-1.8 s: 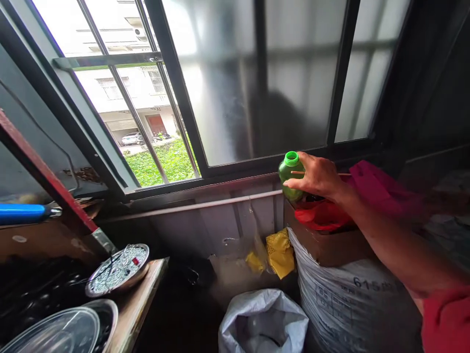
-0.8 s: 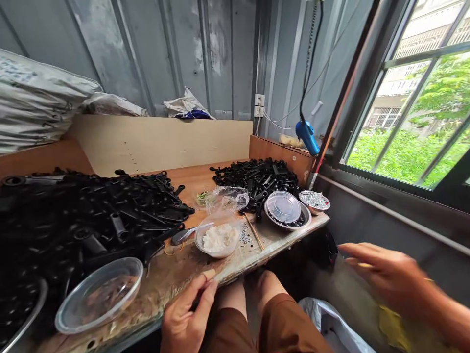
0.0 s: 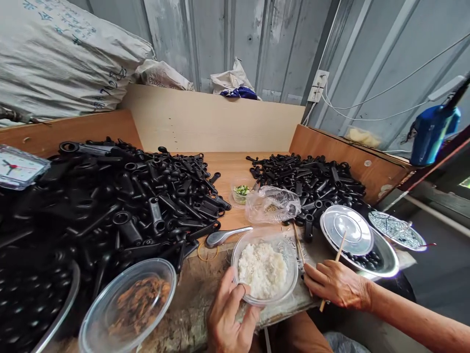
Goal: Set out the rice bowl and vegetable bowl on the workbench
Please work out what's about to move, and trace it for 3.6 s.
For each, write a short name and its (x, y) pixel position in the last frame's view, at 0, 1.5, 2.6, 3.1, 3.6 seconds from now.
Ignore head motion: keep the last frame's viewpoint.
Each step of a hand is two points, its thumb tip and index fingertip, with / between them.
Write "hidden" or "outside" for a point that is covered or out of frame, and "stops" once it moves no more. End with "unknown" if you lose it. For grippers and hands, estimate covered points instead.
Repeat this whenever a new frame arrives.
wooden chopstick: (333, 270) outside outside outside outside
wooden chopstick: (300, 255) outside outside outside outside
left hand: (248, 301)/(245, 291) outside outside outside outside
right hand: (312, 285)/(306, 280) (358, 347)/(329, 344) (325, 334)/(318, 342) (324, 322)/(324, 335) (348, 348)/(330, 343)

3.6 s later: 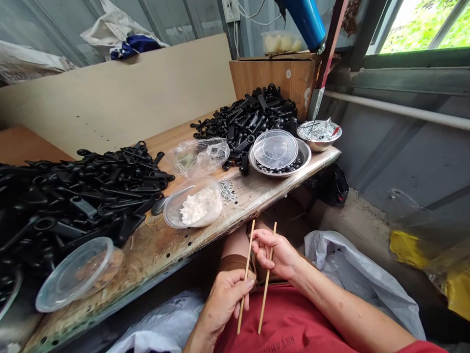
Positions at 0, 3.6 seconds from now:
wooden chopstick: (267, 277) (274, 169)
wooden chopstick: (246, 277) (273, 183)
right hand: (257, 234)/(253, 238) (269, 163)/(258, 174)

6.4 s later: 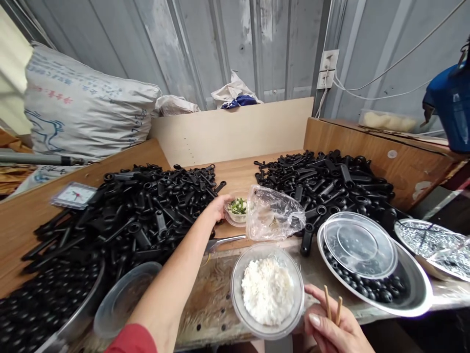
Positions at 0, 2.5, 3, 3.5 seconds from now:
wooden chopstick: (339, 316) hidden (296, 335) (275, 317)
wooden chopstick: (328, 310) hidden (295, 337) (273, 321)
clear plastic bowl of rice: (267, 290) hidden (268, 292) (249, 307)
clear plastic bowl of green vegetables: (238, 210) (201, 310) stops
left hand: (234, 197)/(236, 201) (288, 279)/(286, 254) unknown

